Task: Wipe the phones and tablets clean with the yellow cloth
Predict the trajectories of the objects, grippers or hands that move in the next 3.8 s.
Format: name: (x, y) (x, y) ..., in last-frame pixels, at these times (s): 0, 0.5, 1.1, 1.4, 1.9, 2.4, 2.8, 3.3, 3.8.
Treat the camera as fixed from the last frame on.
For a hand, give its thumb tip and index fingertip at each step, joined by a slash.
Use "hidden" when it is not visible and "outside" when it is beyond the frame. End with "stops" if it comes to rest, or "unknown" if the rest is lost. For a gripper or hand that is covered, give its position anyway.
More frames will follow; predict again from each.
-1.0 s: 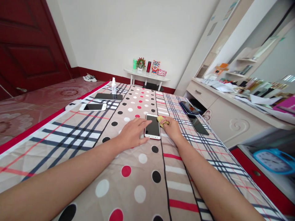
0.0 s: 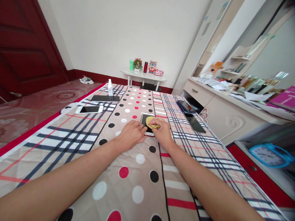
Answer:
yellow cloth: (151, 122) (160, 120) (161, 121) (151, 118) (157, 116) (156, 116) (165, 109) (156, 114) (167, 106)
white phone with brown case: (147, 123) (146, 121) (147, 123) (146, 127) (149, 126) (147, 126) (148, 123) (150, 124) (159, 121)
left hand: (146, 135)/(145, 129) (146, 135)/(147, 124) (145, 134)/(148, 125) (144, 134)/(144, 132) (145, 135)/(145, 134) (142, 132)/(144, 131) (141, 129)/(143, 130) (143, 131)/(145, 130) (149, 131)/(153, 127)
right hand: (155, 127)/(150, 125) (161, 125)/(156, 121) (162, 121)/(160, 118) (155, 125)/(149, 122) (161, 118)/(154, 116) (162, 120)/(155, 117) (166, 114)/(163, 111) (161, 116)/(156, 114) (171, 107)/(165, 105)

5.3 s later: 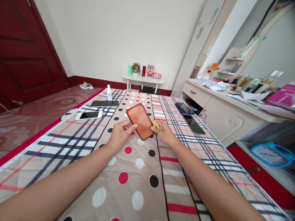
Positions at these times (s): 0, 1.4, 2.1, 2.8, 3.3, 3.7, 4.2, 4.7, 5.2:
yellow cloth: (156, 125) (161, 124) (156, 123) (147, 125) (142, 126) (148, 125) (154, 124) (162, 124) (159, 125)
white phone with brown case: (140, 121) (146, 127) (147, 134) (145, 136) (145, 135) (146, 134) (147, 133) stops
left hand: (137, 125)/(135, 124) (138, 134)/(136, 117) (144, 147)/(143, 125) (143, 146)/(142, 117) (144, 144)/(140, 115) stops
right hand: (151, 127)/(150, 128) (160, 125)/(161, 128) (158, 127)/(156, 128) (152, 131)/(145, 130) (149, 132)/(141, 130) (152, 132)/(148, 133) (155, 131)/(152, 132) (164, 126)/(163, 127) (159, 128)/(158, 127)

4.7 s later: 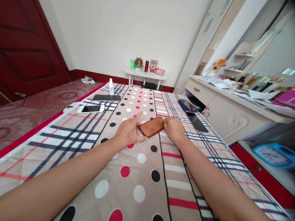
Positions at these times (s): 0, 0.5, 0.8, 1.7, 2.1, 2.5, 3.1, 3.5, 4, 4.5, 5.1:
yellow cloth: (165, 121) (161, 122) (157, 117) (152, 146) (145, 152) stops
white phone with brown case: (152, 127) (151, 128) (150, 128) (156, 126) (155, 128) (155, 127) (152, 124) (150, 126) (145, 124) (191, 112) (196, 119)
left hand: (146, 138)/(143, 112) (146, 138)/(143, 112) (146, 138)/(144, 112) (139, 133)/(148, 121) (138, 131)/(148, 120) (146, 130)/(150, 120) (149, 133)/(148, 117) (140, 116)/(139, 125) (137, 114)/(139, 120) (139, 116)/(138, 113) (140, 121)/(140, 116)
right hand: (167, 122)/(165, 124) (162, 124)/(161, 124) (160, 121)/(156, 122) (153, 147)/(151, 150) (164, 128)/(153, 119) (161, 133)/(155, 117) (155, 131)/(156, 119) (158, 119)/(157, 115) (147, 136)/(148, 118) (186, 116)/(198, 113) (191, 118)/(200, 117)

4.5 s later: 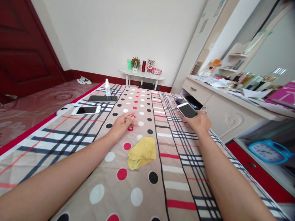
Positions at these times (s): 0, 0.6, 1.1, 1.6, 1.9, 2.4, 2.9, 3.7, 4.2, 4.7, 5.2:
yellow cloth: (142, 152) (142, 152) (142, 152) (142, 152) (142, 152) (142, 152) (155, 137) (147, 125) (149, 123) (149, 119) (141, 126)
white phone with brown case: (188, 111) (193, 118) (194, 121) stops
light blue phone with black screen: (103, 98) (103, 98) (103, 98) (105, 98) (106, 98) (130, 117) (141, 136) stops
left hand: (136, 117)/(135, 113) (137, 121)/(137, 116) (126, 112)/(129, 107) (98, 104)/(106, 94) (100, 104)/(105, 94) (129, 124)/(124, 112) (138, 135)/(141, 121) (135, 136)/(130, 134) (135, 137)/(130, 134) (132, 134)/(130, 134) (130, 128)/(130, 130)
right hand: (183, 115)/(194, 112) (188, 117)/(197, 116) (156, 124)/(154, 120) (157, 123)/(155, 119) (157, 122)/(155, 119) (153, 128)/(154, 133) (158, 136)/(162, 133) (151, 131)/(146, 130) (154, 127)/(148, 125) (151, 121)/(149, 123) (145, 130)/(139, 130)

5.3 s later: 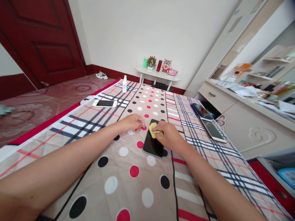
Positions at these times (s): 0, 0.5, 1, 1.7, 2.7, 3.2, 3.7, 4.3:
yellow cloth: (154, 130) (162, 154) (160, 127) (153, 125) (151, 123) (156, 125) (158, 145) (151, 142)
right hand: (158, 135)/(151, 135) (171, 156)/(164, 158) (165, 130)/(160, 129) (159, 127)/(153, 126) (152, 124)/(148, 124) (159, 127)/(155, 126) (164, 146)/(159, 147) (151, 146)/(148, 149)

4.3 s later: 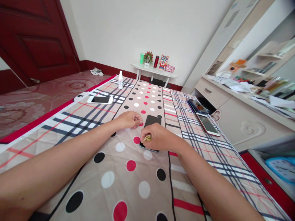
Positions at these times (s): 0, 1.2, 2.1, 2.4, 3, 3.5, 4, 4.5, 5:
yellow cloth: (147, 138) (166, 119) (168, 117) (168, 116) (162, 117) (162, 114) (166, 117) (168, 115) (167, 119)
light blue phone with black screen: (151, 131) (157, 134) (159, 119) (160, 118) (153, 119) (154, 116) (161, 121) (158, 120) (151, 116)
left hand: (142, 124)/(142, 125) (151, 129)/(148, 122) (155, 127)/(161, 117) (154, 127)/(162, 117) (152, 122)/(160, 115) (151, 121)/(160, 113) (154, 126)/(163, 119) (150, 120)/(155, 116) (142, 112)/(145, 111)
right hand: (148, 141)/(144, 144) (168, 119)/(165, 119) (167, 115)/(165, 113) (169, 112)/(167, 110) (160, 122)/(152, 117) (165, 115)/(157, 109) (170, 118)/(162, 113) (171, 117)/(163, 111) (163, 116)/(161, 117)

